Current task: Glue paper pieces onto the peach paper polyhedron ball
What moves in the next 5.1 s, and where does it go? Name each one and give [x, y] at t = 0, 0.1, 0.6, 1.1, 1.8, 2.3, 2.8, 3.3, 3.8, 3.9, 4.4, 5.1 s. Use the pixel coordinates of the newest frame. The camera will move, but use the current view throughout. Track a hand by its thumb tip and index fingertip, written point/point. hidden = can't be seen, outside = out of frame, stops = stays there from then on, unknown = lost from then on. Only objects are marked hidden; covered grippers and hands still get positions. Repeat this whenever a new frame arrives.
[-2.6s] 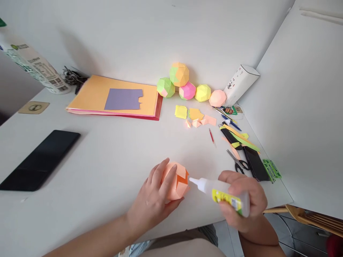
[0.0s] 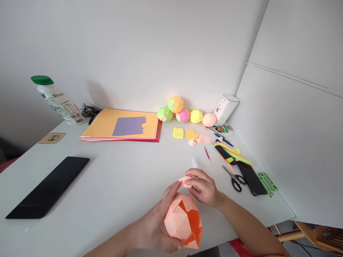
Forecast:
white glue bottle with yellow label: [195, 166] [195, 166] [195, 166] [200, 172] [200, 179] [196, 186] [195, 188] [196, 188] [195, 188] [196, 188] [196, 189] [199, 189]
small folded peach paper piece: [185, 182] [186, 181] [181, 179] [179, 178] [177, 184] [177, 186] [177, 185] [178, 185] [177, 185] [177, 185] [178, 185] [180, 187]
left hand: [178, 247]/[177, 183] [178, 248]/[178, 183] [176, 251]/[178, 186] [174, 242]/[179, 181] [178, 250]/[181, 185] [180, 251]/[182, 187] [181, 253]/[182, 187] [181, 253]/[183, 187] [181, 254]/[183, 187] stops
right hand: [192, 183]/[186, 185] [192, 184]/[185, 184] [190, 188]/[185, 178] [201, 176]/[199, 166] [204, 183]/[207, 173] [198, 192]/[202, 180] [197, 194]/[201, 183] [197, 194]/[200, 184] [197, 193]/[200, 185] [197, 193]/[199, 184] [196, 193]/[200, 184] [197, 195]/[202, 186]

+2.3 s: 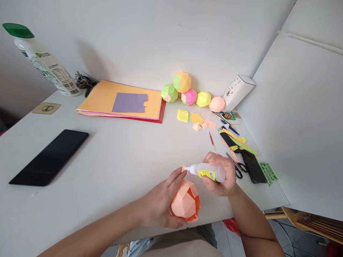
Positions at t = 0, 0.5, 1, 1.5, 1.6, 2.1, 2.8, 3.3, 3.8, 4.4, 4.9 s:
unfinished peach paper polyhedron ball: [185, 201] [185, 200] [185, 201] [185, 201] [185, 201] [185, 201] [185, 202] [186, 203] [185, 203] [184, 187] [187, 207]
white glue bottle with yellow label: [207, 172] [206, 174] [207, 174] [206, 174] [206, 174] [206, 174] [209, 175] [216, 174] [220, 168] [204, 148] [206, 150]
small folded peach paper piece: [184, 169] [185, 169] [185, 169] [185, 169] [185, 169] [185, 169] [184, 170] [183, 171] [183, 170] [173, 156] [184, 169]
left hand: [181, 225]/[187, 171] [181, 226]/[187, 170] [182, 226]/[187, 170] [181, 227]/[187, 170] [182, 227]/[187, 170] [181, 228]/[185, 171] [180, 228]/[186, 171] [178, 228]/[185, 171] [177, 226]/[186, 173] [186, 204]/[178, 157] [182, 238]/[184, 171]
right hand: [204, 177]/[212, 166] [203, 178]/[210, 169] [203, 178]/[210, 170] [203, 178]/[209, 171] [203, 178]/[209, 170] [202, 178]/[210, 170] [203, 180]/[211, 172] [207, 180]/[218, 171] [214, 173]/[225, 165] [201, 151]/[207, 155] [190, 169]/[187, 162]

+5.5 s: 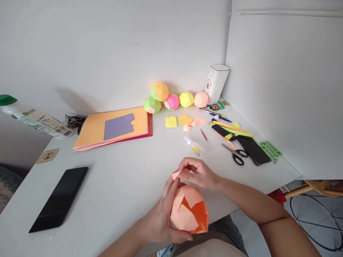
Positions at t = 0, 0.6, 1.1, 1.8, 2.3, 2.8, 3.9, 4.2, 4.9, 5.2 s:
unfinished peach paper polyhedron ball: [189, 209] [172, 185] [172, 182] [173, 181] stops
small folded peach paper piece: [177, 174] [187, 182] [182, 178] [178, 184] [178, 181] [179, 176] [178, 178] [178, 179] stops
left hand: [189, 242]/[176, 177] [180, 198]/[155, 168] [181, 195]/[163, 167] [180, 191]/[166, 167] [179, 190]/[167, 167] [179, 190]/[168, 166] [180, 192]/[170, 166] [179, 191]/[170, 166] [178, 190]/[171, 168] [178, 190]/[173, 169]
right hand: [178, 175]/[181, 175] [192, 179]/[190, 182] [187, 181]/[180, 185] [179, 181]/[182, 188] [180, 176]/[182, 183] [180, 174]/[180, 179] [179, 174]/[181, 180] [180, 175]/[183, 182] [179, 178]/[185, 184] [179, 180]/[185, 181]

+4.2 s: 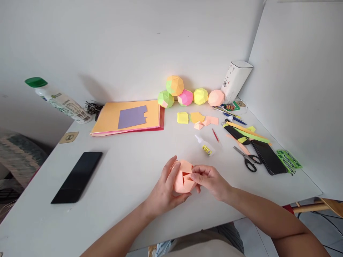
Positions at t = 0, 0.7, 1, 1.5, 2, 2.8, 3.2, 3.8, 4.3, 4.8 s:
left hand: [186, 189]/[181, 163] [185, 188]/[182, 165] [185, 188]/[184, 167] [186, 188]/[187, 168] stops
right hand: [190, 174]/[192, 181] [189, 177]/[194, 184] [189, 179]/[194, 181] [190, 182]/[201, 182] [190, 182]/[197, 184] [191, 181]/[197, 182] [190, 181]/[201, 183] [191, 181]/[200, 183] [190, 180]/[198, 183] [190, 179]/[194, 182]

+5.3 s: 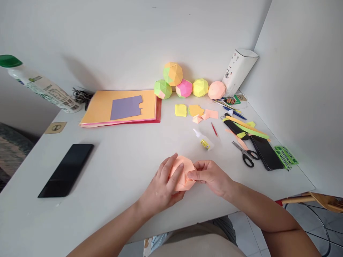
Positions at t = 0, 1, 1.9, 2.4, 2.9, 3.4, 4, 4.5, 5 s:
unfinished peach paper polyhedron ball: [182, 173] [183, 180] [181, 187] stops
left hand: [180, 181]/[186, 165] [182, 192]/[184, 166] [173, 185]/[186, 179] [174, 185]/[186, 180] [177, 187]/[191, 174] [178, 190]/[191, 173] stops
right hand: [187, 175]/[191, 176] [189, 177]/[190, 175] [188, 188]/[187, 194] [189, 187]/[188, 196] [190, 188]/[192, 186] [187, 188]/[193, 186] [186, 188]/[193, 188] [186, 187]/[192, 189] [186, 188]/[191, 192]

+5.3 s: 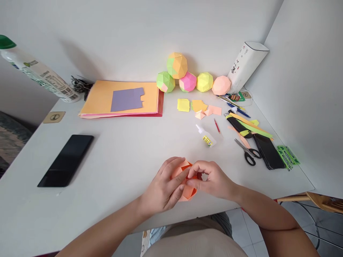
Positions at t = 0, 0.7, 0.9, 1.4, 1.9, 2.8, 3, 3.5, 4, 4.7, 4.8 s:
unfinished peach paper polyhedron ball: [183, 181] [183, 176] [183, 176] [183, 176] [184, 176] [180, 187] [180, 187] [180, 186] [180, 186] stops
left hand: [181, 185]/[194, 167] [189, 201]/[191, 163] [189, 200]/[191, 164] [190, 199]/[190, 163] [187, 190]/[186, 159] [180, 191]/[177, 194] [181, 190]/[179, 196] stops
right hand: [188, 182]/[191, 182] [188, 178]/[196, 173] [187, 182]/[197, 175] [187, 184]/[199, 177] [191, 178]/[189, 171] [191, 204]/[191, 199] [190, 202]/[192, 202] [195, 200]/[199, 205] [196, 199]/[203, 205] [188, 201]/[190, 198] [190, 199]/[189, 190]

